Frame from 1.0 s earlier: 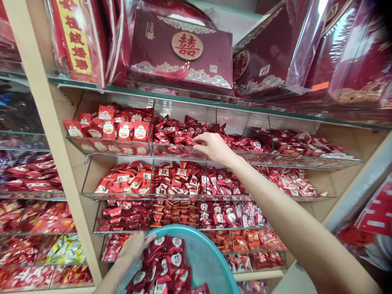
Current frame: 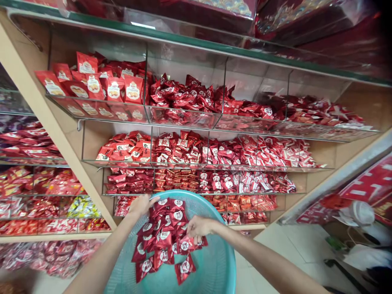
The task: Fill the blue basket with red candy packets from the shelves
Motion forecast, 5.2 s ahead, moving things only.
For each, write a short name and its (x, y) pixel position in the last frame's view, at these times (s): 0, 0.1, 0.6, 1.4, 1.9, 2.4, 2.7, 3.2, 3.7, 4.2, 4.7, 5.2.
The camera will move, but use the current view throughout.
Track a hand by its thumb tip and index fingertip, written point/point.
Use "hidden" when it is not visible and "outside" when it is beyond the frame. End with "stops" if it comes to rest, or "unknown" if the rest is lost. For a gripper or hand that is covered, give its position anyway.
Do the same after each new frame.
blue plastic basket: (173, 250) (172, 251) (170, 253) (172, 252) (176, 231) (176, 229) (177, 230) (175, 247) (173, 252) (175, 248) (176, 234) hidden
red candy packet: (185, 269) (185, 268) (182, 271) (164, 256) hidden hidden hidden hidden hidden hidden hidden hidden
red candy packet: hidden hidden hidden hidden hidden hidden hidden (191, 114) (180, 232) hidden hidden hidden
right hand: (190, 237)/(189, 241) (191, 233)/(190, 232) (190, 279)/(185, 268) (201, 232)/(196, 221) (194, 136)/(193, 138) (201, 103)/(205, 100) (202, 104)/(205, 100) (188, 126)/(188, 109) (186, 243)/(179, 231) (180, 241)/(177, 226) (194, 102)/(193, 100) (198, 99)/(191, 96)

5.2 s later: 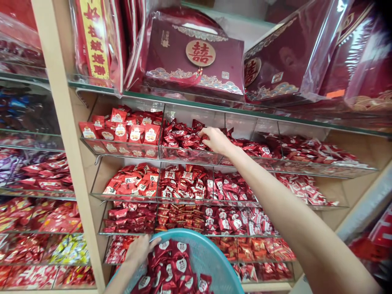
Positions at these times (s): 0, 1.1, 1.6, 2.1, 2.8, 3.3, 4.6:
blue plastic basket: hidden (178, 279) hidden hidden outside outside (177, 277)
red candy packet: hidden (218, 135) (215, 127) (171, 242) outside hidden hidden
right hand: (205, 140)/(199, 137) (218, 130)/(216, 132) (220, 135)/(223, 137) (178, 241)/(185, 241) outside outside (190, 136)/(189, 134)

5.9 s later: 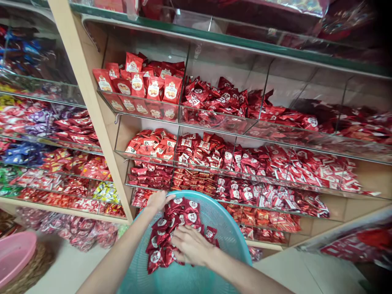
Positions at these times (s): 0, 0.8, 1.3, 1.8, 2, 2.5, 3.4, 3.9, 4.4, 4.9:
blue plastic basket: (186, 252) (188, 245) (187, 231) (188, 236) (188, 238) (186, 250) (187, 250) (187, 248) (187, 238) (188, 229)
red candy packet: hidden hidden hidden hidden (192, 92) (200, 192) (211, 224) hidden hidden hidden
right hand: (175, 253)/(176, 247) (171, 267)/(173, 246) (165, 236)/(172, 229) (186, 107)/(187, 96) (193, 99)/(188, 95) (201, 189)/(197, 189) (214, 217)/(213, 222) (216, 229)/(209, 226) (212, 163)/(208, 163) (214, 100)/(213, 100)

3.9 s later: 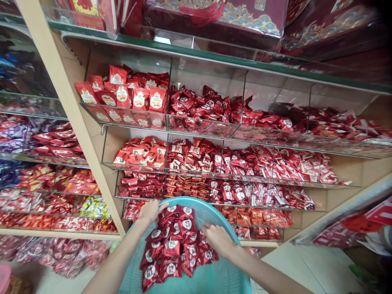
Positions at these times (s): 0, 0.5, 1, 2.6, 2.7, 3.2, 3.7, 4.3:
blue plastic basket: (184, 258) (184, 247) (184, 238) (185, 253) (185, 250) (185, 242) (184, 236) (184, 237)
red candy packet: hidden hidden (194, 110) (210, 237) stops
right hand: (212, 234)/(205, 233) (201, 169)/(197, 169) (198, 109)/(198, 109) (211, 224)/(208, 225) (210, 214)/(208, 215) (219, 114)/(215, 113) (199, 111)/(201, 108) (202, 105)/(205, 102)

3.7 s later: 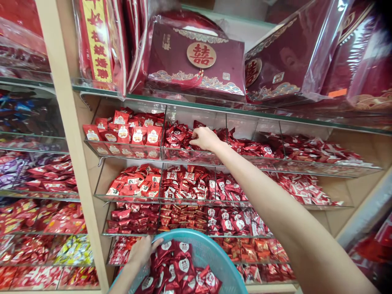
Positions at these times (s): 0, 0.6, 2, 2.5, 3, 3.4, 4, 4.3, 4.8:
blue plastic basket: (181, 283) (181, 286) (182, 291) (182, 283) (182, 285) outside outside outside (181, 292)
red candy packet: hidden (197, 135) (202, 266) (202, 265) (203, 266) (204, 264) hidden hidden hidden
red candy packet: hidden hidden hidden hidden (201, 133) (199, 207) (205, 292) outside hidden
right hand: (191, 143)/(194, 141) (193, 139)/(196, 136) (196, 216)/(195, 214) (195, 145)/(195, 141) (201, 128)/(199, 129) (201, 202)/(200, 205) (204, 277)/(200, 278) (204, 277)/(201, 279) (200, 258)/(195, 259)

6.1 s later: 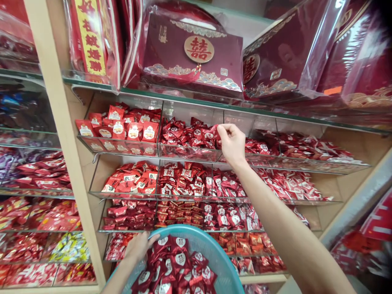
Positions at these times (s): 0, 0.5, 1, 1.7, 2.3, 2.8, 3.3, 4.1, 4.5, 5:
blue plastic basket: (179, 281) outside outside (178, 281) (178, 286) (178, 292) outside outside stops
red candy packet: (216, 131) (201, 248) (213, 282) (213, 278) (213, 279) (213, 279) (214, 278) (214, 281) hidden hidden
red candy packet: hidden hidden hidden hidden hidden hidden (208, 138) (217, 148) (197, 264) (193, 282)
right hand: (218, 128)/(215, 131) (201, 233)/(202, 240) (207, 262)/(207, 271) (202, 168)/(202, 172) (203, 145)/(205, 137) (199, 143)/(205, 138) (201, 141)/(206, 134) (212, 151)/(215, 151) (194, 271)/(193, 262) outside/(189, 279)

